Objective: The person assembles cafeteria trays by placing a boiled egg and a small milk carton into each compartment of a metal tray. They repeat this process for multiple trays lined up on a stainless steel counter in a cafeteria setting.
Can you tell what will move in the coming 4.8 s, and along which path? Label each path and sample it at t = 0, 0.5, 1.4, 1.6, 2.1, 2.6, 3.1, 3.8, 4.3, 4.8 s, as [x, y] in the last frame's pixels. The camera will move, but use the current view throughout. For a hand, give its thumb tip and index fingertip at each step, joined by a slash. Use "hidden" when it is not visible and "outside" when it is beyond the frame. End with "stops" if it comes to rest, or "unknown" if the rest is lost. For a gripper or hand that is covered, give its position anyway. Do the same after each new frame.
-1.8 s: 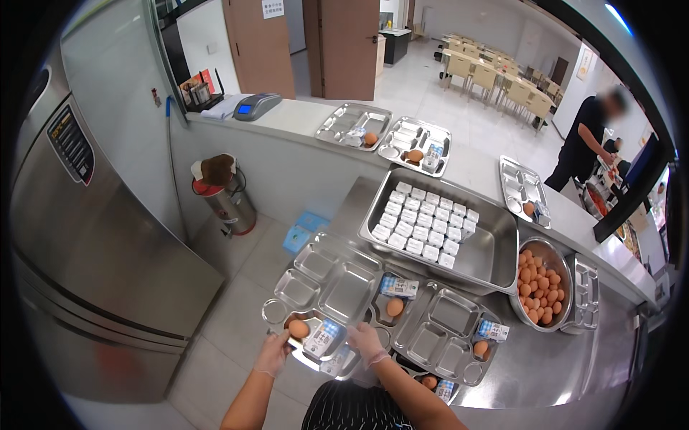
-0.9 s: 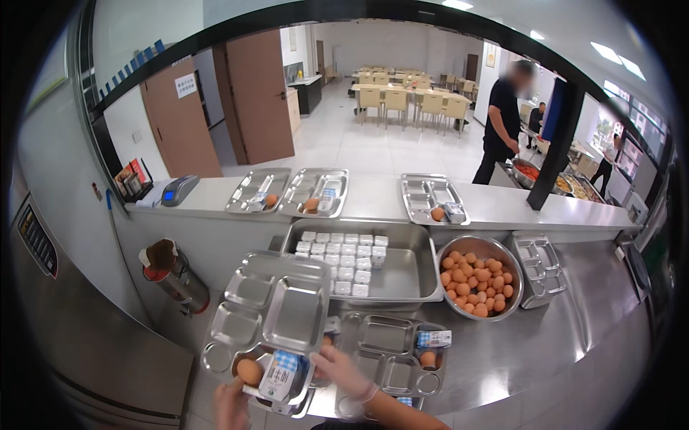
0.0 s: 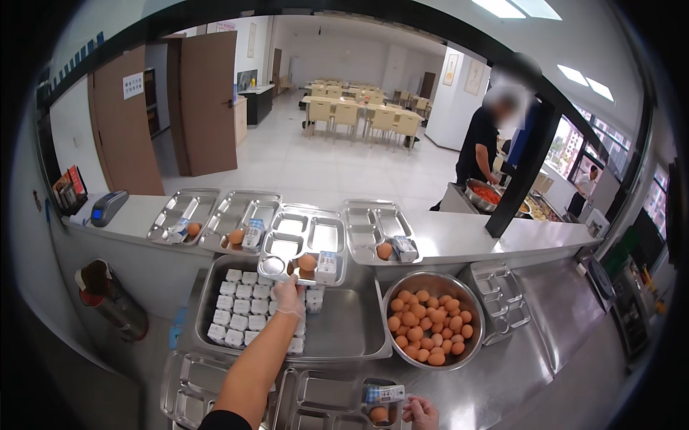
metal tray with egg and milk carton: [305, 245] [306, 234] [315, 229] stops
metal tray with egg and milk carton: [210, 389] [210, 389] [210, 389] [210, 389] [210, 389] [210, 389] [220, 397] [209, 402] [203, 414] outside
left hand: [296, 274]/[294, 275] [295, 262]/[297, 263] [294, 268]/[299, 275] [264, 338]/[268, 337] outside outside outside outside outside outside
right hand: [417, 402]/[411, 398] [437, 291]/[434, 290] [435, 260]/[435, 263] [453, 287]/[449, 282] [402, 397]/[400, 394] [394, 394]/[396, 396] [396, 395]/[397, 397] [399, 393]/[399, 396] [408, 391]/[407, 391] [338, 428]/[334, 419]

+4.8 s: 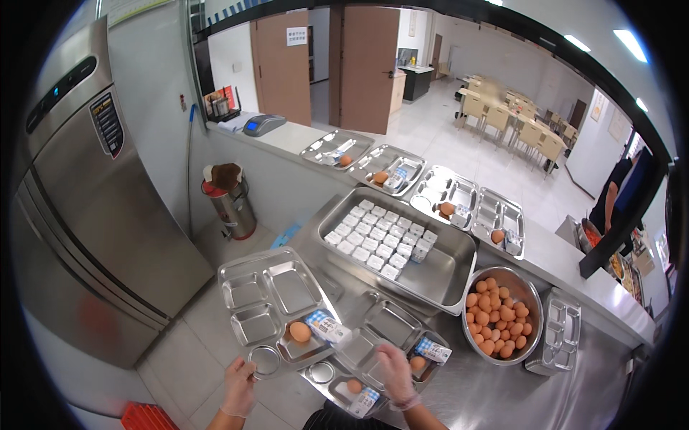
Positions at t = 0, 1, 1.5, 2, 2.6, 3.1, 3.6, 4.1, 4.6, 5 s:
metal tray with egg and milk carton: [280, 312] [548, 290] [547, 270] [547, 250] stops
metal tray with egg and milk carton: [396, 342] [396, 342] [396, 342] [396, 342] [396, 342] [396, 342] [386, 346] [360, 348] [293, 299] [283, 291]
left hand: [254, 365]/[249, 365] [510, 307]/[512, 305] [519, 279]/[519, 278] [512, 288]/[515, 286] [410, 366]/[410, 363] [294, 383]/[284, 375] [307, 381]/[306, 385] [266, 359]/[269, 360] [267, 355]/[269, 355] [258, 342]/[262, 342]
right hand: [380, 357]/[382, 347] [550, 340]/[554, 330] [552, 307]/[554, 300] [563, 326]/[570, 320] [567, 363]/[567, 368] [573, 345]/[575, 342] [427, 371]/[428, 374] [423, 382]/[423, 385] [361, 329]/[364, 335] [354, 321]/[357, 325]

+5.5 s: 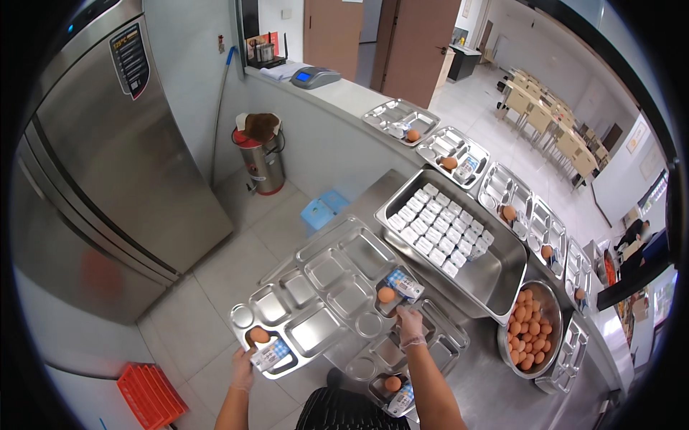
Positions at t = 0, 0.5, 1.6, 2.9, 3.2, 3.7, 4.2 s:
metal tray with egg and milk carton: [357, 276] [347, 274] [432, 337] stops
metal tray with egg and milk carton: [291, 319] [257, 335] [332, 265] [313, 281] [295, 283] [286, 294] [294, 291]
metal tray with egg and milk carton: [411, 357] [411, 357] [411, 356] [402, 364] [370, 321] [331, 268] [330, 263]
left hand: [254, 349]/[255, 345] [220, 372]/[220, 367] [291, 294]/[293, 294] [280, 311]/[287, 309] [277, 319]/[283, 315] [281, 319]/[286, 311] [289, 317]/[293, 308]
right hand: [398, 308]/[399, 313] [386, 304]/[389, 309] [420, 395]/[420, 397] [429, 402]/[429, 403] [418, 347]/[416, 345] [380, 268]/[383, 270] [379, 255]/[384, 258]

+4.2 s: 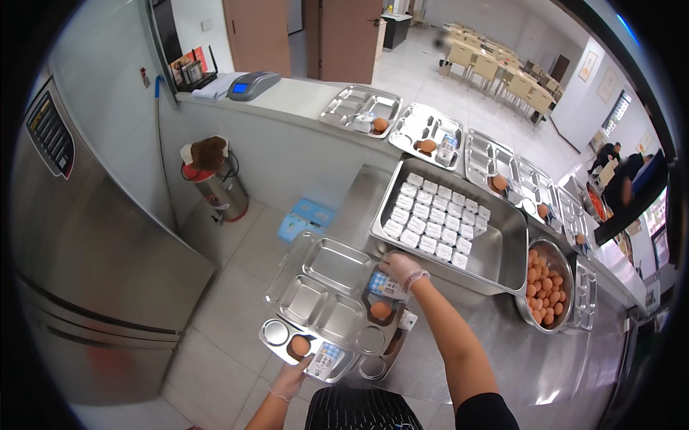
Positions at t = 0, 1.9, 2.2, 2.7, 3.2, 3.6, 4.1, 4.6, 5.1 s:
metal compartment tray: [584, 296] [578, 297] [582, 298] [586, 297] [585, 299] [590, 312] [568, 359] [452, 367] [449, 360]
left hand: [312, 357]/[311, 345] [569, 298]/[562, 296] [568, 298]/[562, 300] [569, 299]/[565, 301] [568, 295]/[563, 296] [571, 312]/[567, 304] [541, 373]/[537, 357] [412, 385]/[407, 371] [409, 366]/[402, 367]
right hand: [380, 265]/[386, 266] [574, 319]/[575, 321] [580, 323]/[580, 327] [584, 323]/[584, 327] [582, 326]/[580, 327] [584, 346]/[582, 348] [562, 394]/[559, 399] [472, 388]/[475, 384] [470, 382]/[475, 381]

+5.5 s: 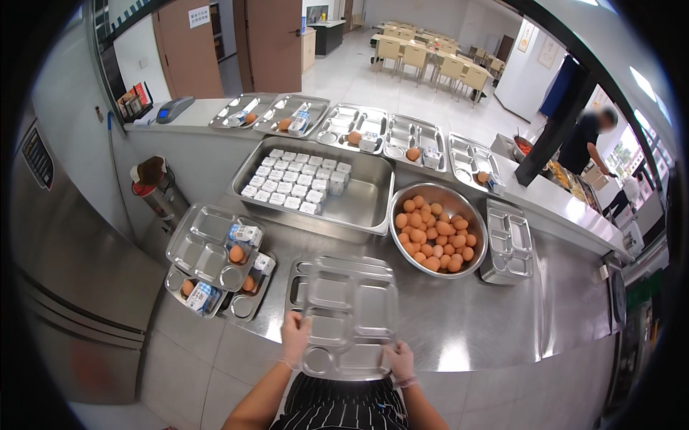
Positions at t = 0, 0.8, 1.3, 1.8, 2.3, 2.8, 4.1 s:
metal compartment tray: [349, 317] [443, 331] stops
metal compartment tray: [298, 290] [325, 312] stops
brown egg: hidden hidden [462, 243] [477, 252] [454, 355] stops
brown egg: hidden hidden hidden hidden [437, 261] [430, 251] [329, 356]
left hand: [307, 317]/[301, 319] [281, 315]/[274, 315] [275, 319]/[269, 318] [296, 308]/[285, 297] [423, 275]/[424, 261] [436, 267]/[436, 260] [284, 332]/[280, 329]
right hand: [386, 346]/[392, 347] [477, 331]/[483, 325] [451, 258]/[459, 244] [467, 261]/[475, 245] [443, 362]/[450, 348] [449, 268]/[454, 259] [367, 342]/[376, 345]

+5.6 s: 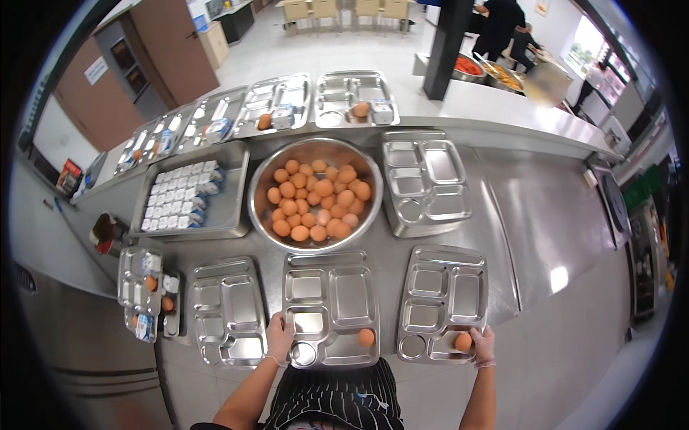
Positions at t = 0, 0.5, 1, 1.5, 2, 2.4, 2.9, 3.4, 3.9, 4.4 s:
metal compartment tray: [442, 303] [422, 295] stops
metal compartment tray: [331, 309] [310, 308] stops
metal compartment tray: [228, 312] [228, 312] [228, 312] [232, 305] [240, 304] [228, 310] [240, 310] [233, 309] stops
brown egg: [463, 342] [441, 330] stops
brown egg: [366, 338] [331, 341] [331, 341] [331, 341] [331, 341] [331, 341] [331, 341] hidden hidden hidden
brown egg: hidden [283, 229] [282, 217] [282, 200] [230, 345] [248, 344] [265, 348] [254, 342] stops
small blue and white milk carton: [211, 185] [211, 185] [211, 185] [211, 185] [211, 185] [211, 185] [211, 185] [211, 185] [224, 181] [220, 188]
left hand: [290, 324]/[285, 317] [270, 327]/[262, 314] [214, 365]/[205, 361] [212, 348]/[210, 346] [218, 346]/[215, 347] [211, 348]/[213, 342] [213, 345]/[216, 340] [201, 341]/[200, 342] [195, 336]/[197, 332] [192, 330]/[193, 325]
right hand: [473, 330]/[473, 325] [436, 273]/[437, 263] [287, 228]/[284, 226] [287, 210]/[281, 191] [239, 351]/[231, 340] [272, 327]/[269, 308] [282, 323]/[286, 313] [246, 267]/[245, 258] [225, 188]/[225, 175] [219, 193]/[226, 181]

